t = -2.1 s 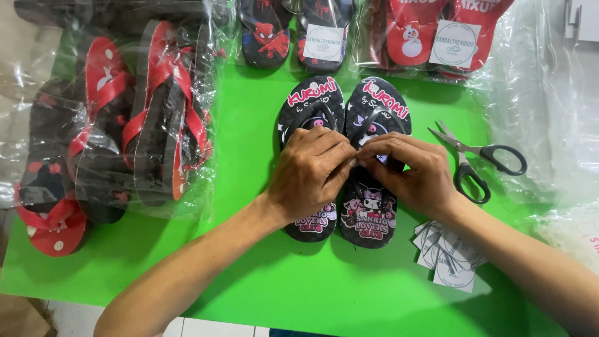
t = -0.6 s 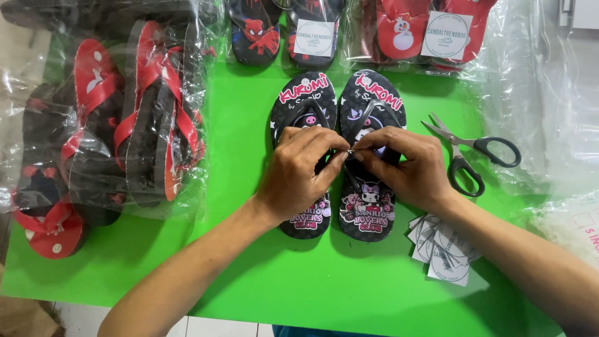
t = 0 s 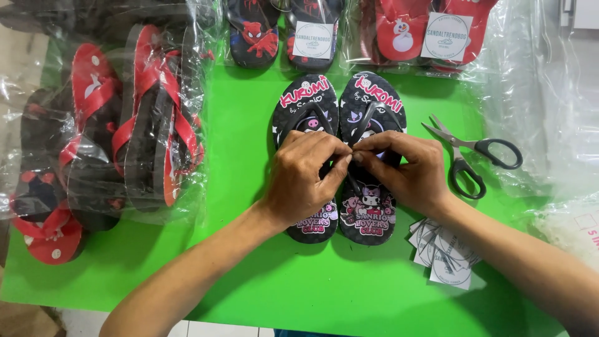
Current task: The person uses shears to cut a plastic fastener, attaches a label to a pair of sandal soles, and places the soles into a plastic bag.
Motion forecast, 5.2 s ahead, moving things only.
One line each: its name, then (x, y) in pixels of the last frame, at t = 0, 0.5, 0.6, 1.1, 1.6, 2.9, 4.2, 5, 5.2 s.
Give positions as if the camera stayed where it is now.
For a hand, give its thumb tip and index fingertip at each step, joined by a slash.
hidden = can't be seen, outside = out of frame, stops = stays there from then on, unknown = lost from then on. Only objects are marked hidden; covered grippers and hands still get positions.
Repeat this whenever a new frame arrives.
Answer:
left hand: (352, 154)/(348, 156) (349, 153)/(348, 156) (349, 153)/(348, 156) (348, 150)/(349, 150) (346, 152)/(348, 152) (343, 152)/(346, 154) (340, 153)/(346, 154) (350, 156)/(351, 155) (353, 156)/(356, 150)

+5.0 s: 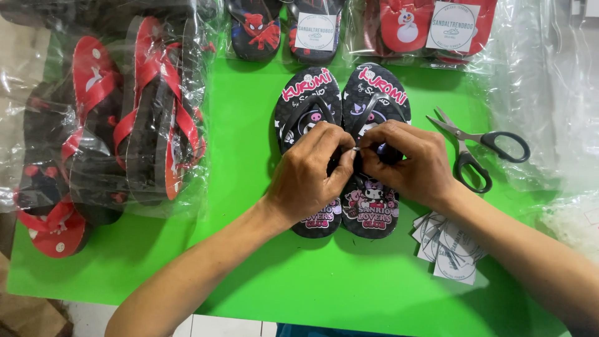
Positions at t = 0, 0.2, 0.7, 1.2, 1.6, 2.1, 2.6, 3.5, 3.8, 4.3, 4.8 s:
thin white plastic string fastener: (357, 148) (359, 146) (357, 145) (354, 154) (359, 147) (351, 147) (349, 149) (349, 155) (347, 157) (347, 151) (349, 152)
left hand: (352, 148)/(354, 148) (356, 149)/(358, 142) (354, 144)/(356, 148) (353, 154)/(348, 158) (352, 146)/(354, 149) (345, 149)/(347, 144) (342, 149)/(342, 148) (339, 155)/(340, 161) (338, 154)/(339, 162) (341, 154)/(340, 157) (343, 150)/(342, 154)
right hand: (363, 147)/(362, 147) (362, 148)/(358, 148) (362, 145)/(356, 150) (359, 150)/(355, 151) (362, 144)/(362, 146) (356, 146)/(358, 141) (354, 150)/(354, 144) (353, 155)/(353, 154) (351, 155)/(352, 153) (352, 155)/(351, 156) (357, 154)/(357, 149)

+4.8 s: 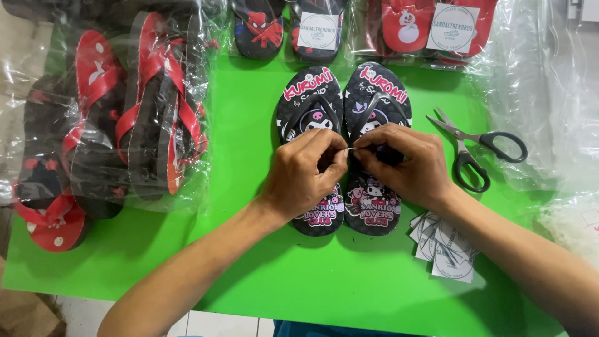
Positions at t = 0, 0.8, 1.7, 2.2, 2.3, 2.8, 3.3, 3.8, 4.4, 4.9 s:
thin white plastic string fastener: (351, 149) (348, 151) (347, 151) (346, 151) (346, 151) (349, 147) (352, 149) (352, 157) (353, 159) (360, 163)
left hand: (344, 147)/(344, 151) (341, 149)/(346, 152) (338, 148)/(345, 153) (338, 149)/(345, 152) (339, 149)/(345, 151) (340, 146)/(343, 150) (340, 150)/(338, 155) (344, 155)/(344, 160) (342, 156)/(350, 160) (352, 162)/(353, 164)
right hand: (358, 151)/(359, 146) (351, 154)/(349, 152) (352, 151)/(350, 149) (351, 152)/(350, 148) (352, 153)/(351, 149) (359, 151)/(356, 141) (472, 180)/(477, 127) (361, 175)/(358, 154) (356, 165)/(360, 173) (357, 172)/(361, 156)

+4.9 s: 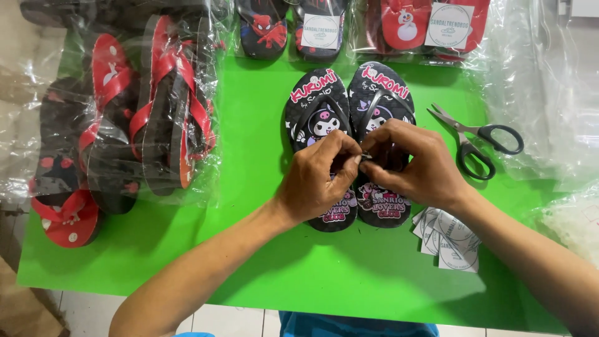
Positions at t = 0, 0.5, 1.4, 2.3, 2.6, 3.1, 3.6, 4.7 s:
black-handled scissors: (472, 139) (472, 139) (429, 194) (421, 187) (435, 187) (479, 280) (523, 335) (502, 316)
thin white plastic string fastener: (364, 155) (362, 150) (359, 146) (351, 145) (313, 121) (431, 217) (455, 269) (438, 270)
left hand: (357, 153)/(357, 156) (353, 153)/(350, 154) (351, 150)/(346, 153) (345, 147)/(338, 150) (290, 111)/(281, 114) (421, 223)/(411, 214) (445, 267)/(435, 264) (432, 269)/(426, 271)
right hand: (361, 165)/(366, 148) (405, 144)/(405, 126) (419, 226)/(414, 206) (394, 208)/(395, 195) (408, 207)/(404, 182) (439, 306)/(427, 247) outside/(474, 331) outside/(467, 327)

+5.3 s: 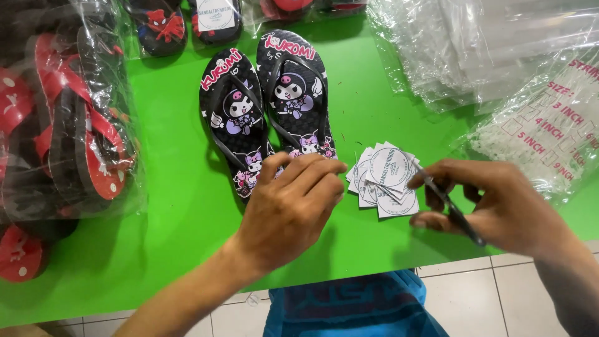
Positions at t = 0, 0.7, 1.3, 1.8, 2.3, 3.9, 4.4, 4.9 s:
black-handled scissors: (447, 203) (452, 146) (408, 100) (389, 95) (390, 107) stops
left hand: (343, 184)/(338, 190) (367, 165)/(362, 172) (347, 166)/(342, 176) (332, 208)/(335, 202) (345, 219)/(346, 184) (340, 188)/(335, 167) (321, 172)/(320, 155) (316, 169)/(314, 152)
right hand: (423, 228)/(413, 189) (428, 174)/(424, 142) (418, 134)/(414, 90) (395, 119)/(396, 69) (390, 182)/(389, 167) unknown

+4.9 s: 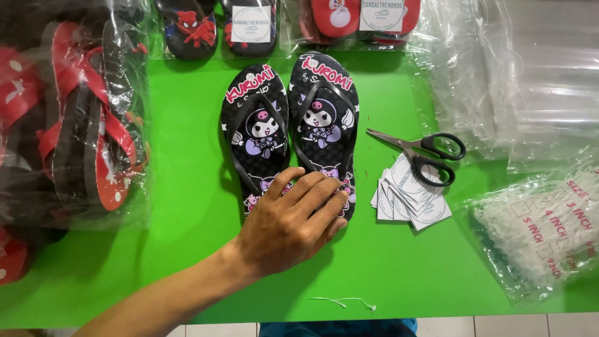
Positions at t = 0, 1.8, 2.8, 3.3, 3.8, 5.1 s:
thin white plastic string fastener: hidden hidden hidden (537, 73) (399, 123) (327, 170)
left hand: (345, 213)/(346, 194) (460, 189)/(451, 142) (519, 130)/(565, 86) (542, 107)/(573, 46) (367, 158)/(342, 150) (330, 179)/(307, 162)

